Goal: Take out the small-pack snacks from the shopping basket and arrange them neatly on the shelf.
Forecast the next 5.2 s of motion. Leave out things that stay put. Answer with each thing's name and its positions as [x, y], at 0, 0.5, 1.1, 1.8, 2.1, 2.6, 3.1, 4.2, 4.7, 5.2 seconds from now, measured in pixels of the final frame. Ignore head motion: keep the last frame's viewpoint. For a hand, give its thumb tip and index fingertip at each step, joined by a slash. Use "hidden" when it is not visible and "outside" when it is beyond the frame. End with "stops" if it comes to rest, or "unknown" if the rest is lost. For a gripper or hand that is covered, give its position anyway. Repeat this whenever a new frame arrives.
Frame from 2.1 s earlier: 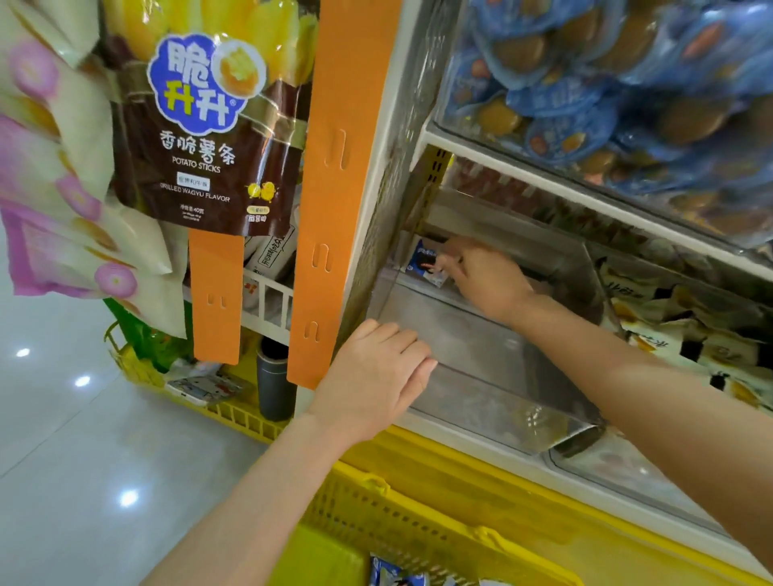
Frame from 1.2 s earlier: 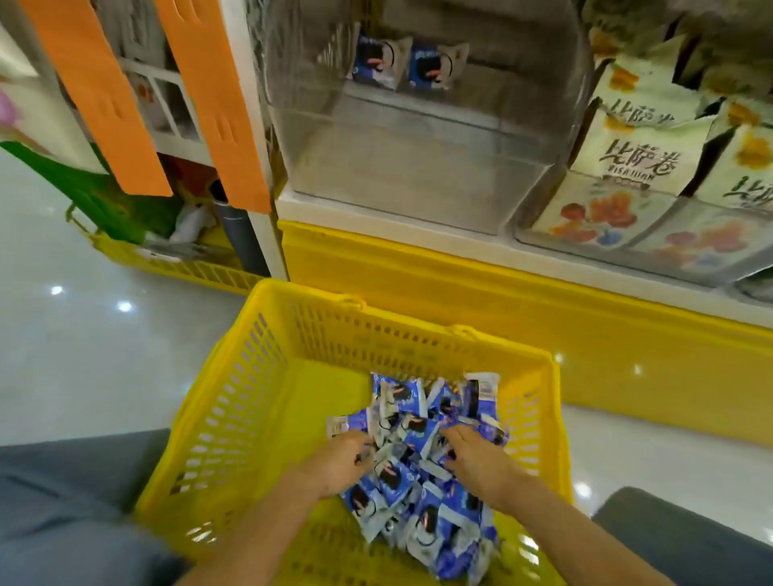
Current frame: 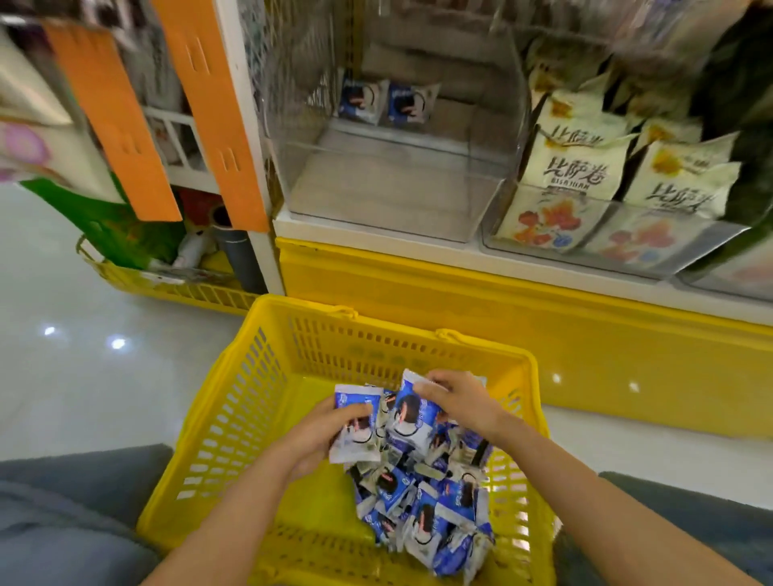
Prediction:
blue and white cookie packet: [414, 408] [411, 355] [365, 171] [448, 105] [448, 111] [454, 111] stops
blue and white cookie packet: [356, 423] [357, 340] [281, 189] [283, 101] [290, 100] [300, 102] [324, 72] [356, 104] [353, 95] [351, 130]
left hand: [377, 407]/[379, 403] [389, 327]/[388, 313] [314, 159]/[317, 153] [303, 94]/[298, 74] [307, 92]/[305, 69] [315, 91]/[310, 69] [317, 93]/[306, 75] [330, 145]/[342, 157] [327, 142]/[341, 150] [338, 168]/[352, 139]
right hand: [410, 384]/[424, 401] [389, 350]/[393, 324] [350, 192]/[349, 178] [449, 108]/[459, 80] [447, 98]/[457, 87] [384, 38]/[399, 48] [348, 68]/[339, 78] [358, 102]/[362, 85] [353, 92]/[362, 68] [437, 206]/[431, 171]

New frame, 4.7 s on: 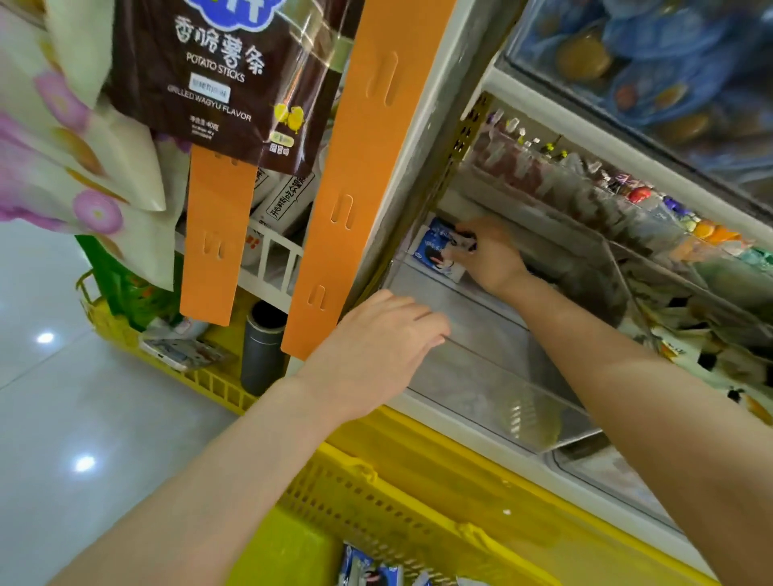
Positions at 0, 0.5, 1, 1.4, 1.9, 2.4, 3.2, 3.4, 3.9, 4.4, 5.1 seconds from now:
blue and white cookie packet: [442, 249] [431, 281] [431, 281] [431, 281] [431, 281] [431, 281] [431, 281] [431, 281] [439, 265] [443, 251] [443, 237]
blue and white cookie packet: hidden hidden hidden hidden outside outside [439, 457] [411, 372] [390, 293] [369, 296] [401, 325]
blue and white cookie packet: hidden hidden hidden outside outside outside [400, 392] [378, 315] [361, 250] [345, 252] [375, 276]
left hand: [442, 330]/[446, 334] [456, 374]/[471, 339] outside outside outside outside [463, 437]/[437, 373] [432, 348]/[416, 301] [410, 280]/[390, 236] [391, 285]/[376, 239] [430, 300]/[410, 259]
right hand: [444, 247]/[456, 226] [547, 444]/[541, 393] outside outside outside outside/[468, 579] [467, 430]/[474, 425] [489, 280]/[494, 264] [433, 280]/[444, 255] [445, 256]/[455, 271] [412, 313]/[390, 306]

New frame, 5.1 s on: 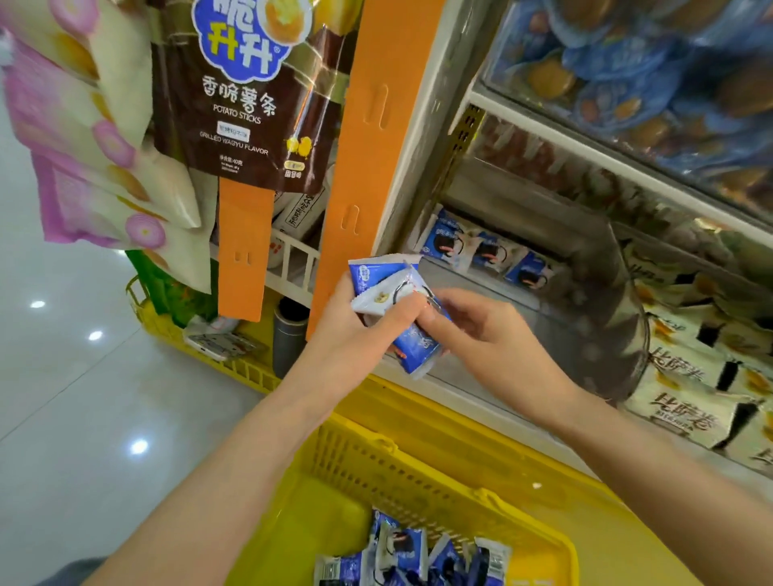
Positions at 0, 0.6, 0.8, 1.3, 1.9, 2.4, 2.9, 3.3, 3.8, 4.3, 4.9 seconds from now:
blue and white cookie packet: [403, 319] [450, 325] [444, 341] [458, 258] [441, 253] [452, 255] [452, 255] hidden hidden hidden hidden
blue and white cookie packet: [379, 279] [396, 307] [392, 303] [371, 289] [377, 290] [431, 319] [492, 262] [443, 262] [438, 262] stops
left hand: [425, 298]/[410, 261] [426, 325]/[414, 276] [420, 324]/[407, 278] [389, 280]/[375, 249] [385, 274]/[370, 250] [460, 337]/[448, 296] [466, 317]/[461, 315] [448, 321]/[441, 333] [446, 321]/[453, 319] [439, 410]/[446, 380] outside
right hand: [412, 309]/[395, 302] [447, 335]/[461, 300] [441, 339]/[441, 308] [460, 257]/[470, 249] [451, 248]/[467, 225] [441, 352]/[439, 323] [494, 272]/[506, 256] [446, 265]/[454, 243] [451, 256]/[461, 239] [528, 460]/[520, 415] outside

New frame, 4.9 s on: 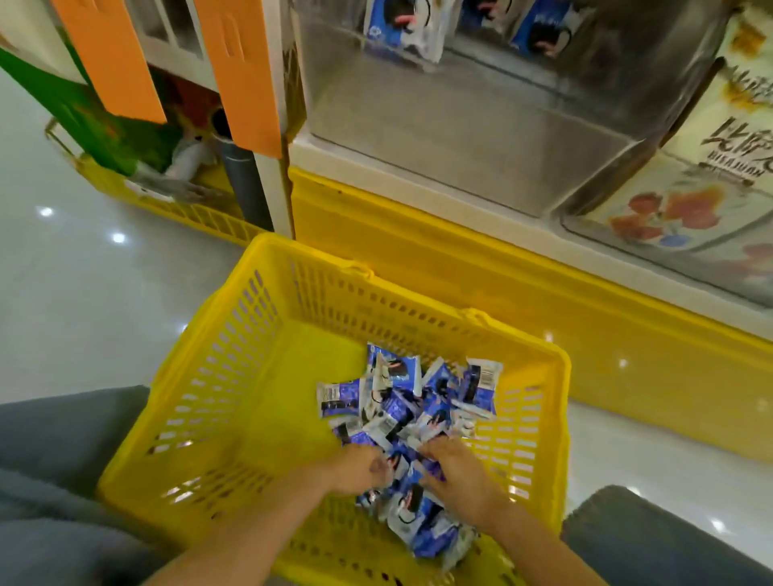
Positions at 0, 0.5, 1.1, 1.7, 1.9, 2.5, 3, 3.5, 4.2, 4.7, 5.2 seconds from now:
blue and white cookie packet: hidden [447, 478] [452, 371] [446, 323] [456, 278] [436, 273] [397, 107] outside [410, 36] outside outside
blue and white cookie packet: hidden [406, 497] [390, 387] [382, 332] [381, 302] [376, 212] [318, 113] [323, 88] [328, 101] [385, 115] [410, 137]
left hand: [394, 478]/[385, 471] [402, 503]/[400, 477] [401, 393]/[400, 375] [417, 349]/[401, 316] [411, 316]/[405, 293] [388, 215]/[380, 190] [301, 52]/[277, 29] outside [264, 11]/outside [331, 63]/[317, 25] [370, 34]/[371, 37]
right hand: [416, 468]/[416, 437] [452, 469]/[442, 438] [451, 372]/[457, 361] [458, 338]/[452, 322] [510, 264]/[492, 266] [435, 172]/[448, 184] [417, 154]/[410, 109] outside [413, 35]/outside [361, 5]/outside [450, 108]/[434, 87]

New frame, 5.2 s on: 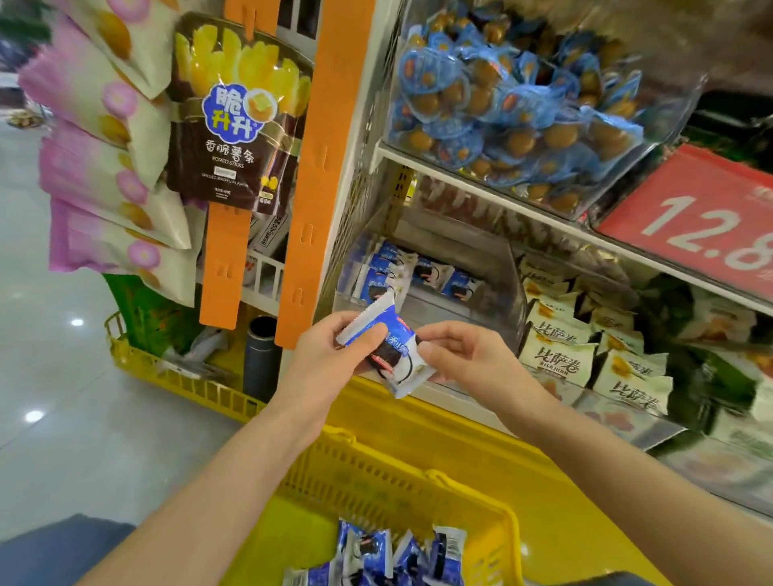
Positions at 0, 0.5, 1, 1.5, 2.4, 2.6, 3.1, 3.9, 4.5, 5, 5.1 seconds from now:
blue and white cookie packet: [388, 344] [446, 269] [383, 291] [378, 292] stops
blue and white cookie packet: hidden hidden hidden hidden hidden hidden outside [399, 533] [406, 493] [425, 381] [441, 344]
blue and white cookie packet: hidden hidden hidden hidden hidden hidden outside [380, 560] [376, 461] [362, 392] [362, 372]
left hand: [386, 325]/[382, 318] [389, 274]/[390, 263] [389, 299]/[384, 313] [390, 302]/[381, 308] [373, 536]/[369, 520] outside/[349, 583] outside [384, 512]/[403, 536] [416, 459]/[406, 439] [384, 367]/[383, 362] [379, 342]/[376, 342]
right hand: [413, 345]/[407, 337] [453, 277]/[455, 268] [386, 294]/[392, 280] [392, 275]/[395, 268] outside/[420, 562] outside outside [425, 544]/[417, 542] [402, 493]/[400, 491] [435, 381]/[419, 384] [448, 347]/[435, 344]

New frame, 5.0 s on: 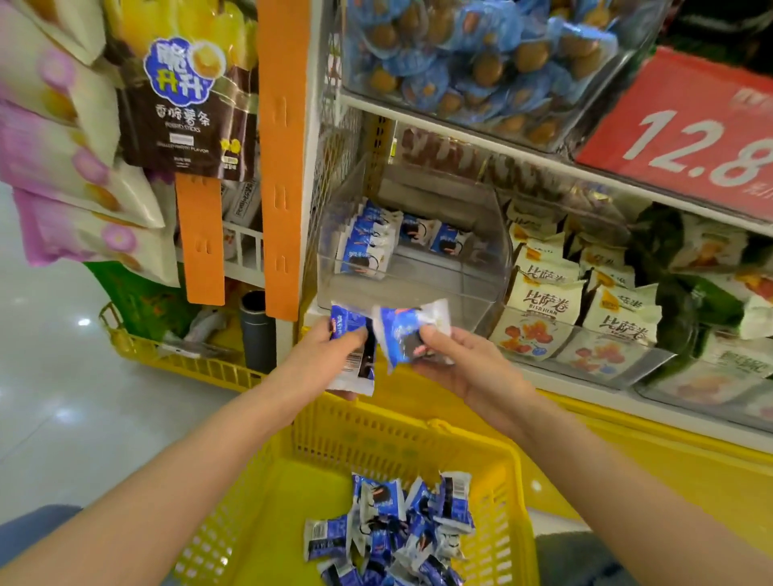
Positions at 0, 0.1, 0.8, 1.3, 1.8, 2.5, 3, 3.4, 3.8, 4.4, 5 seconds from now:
blue and white cookie packet: [412, 332] [425, 295] [366, 261] [361, 262] [355, 253] [355, 253] [355, 253] [355, 253] hidden hidden hidden
blue and white cookie packet: [351, 349] [349, 329] [284, 274] [299, 279] [351, 281] [379, 313] [407, 308] [401, 247] [354, 256] [362, 269] [362, 269]
left hand: [369, 322]/[370, 318] [362, 299]/[360, 300] [280, 252]/[277, 251] [299, 258]/[295, 253] [326, 285]/[331, 286] [379, 302]/[382, 272] [395, 271]/[396, 260] [371, 264]/[379, 258] [368, 263]/[372, 268] [372, 263]/[377, 258] [372, 492]/[373, 494]
right hand: [420, 330]/[407, 336] [430, 295]/[420, 296] [363, 268]/[374, 249] [362, 244]/[379, 228] [353, 285]/[359, 271] [384, 310]/[397, 263] [408, 289]/[401, 293] [398, 241]/[410, 236] [359, 266]/[367, 261] [397, 294]/[391, 268] [418, 527]/[413, 497]

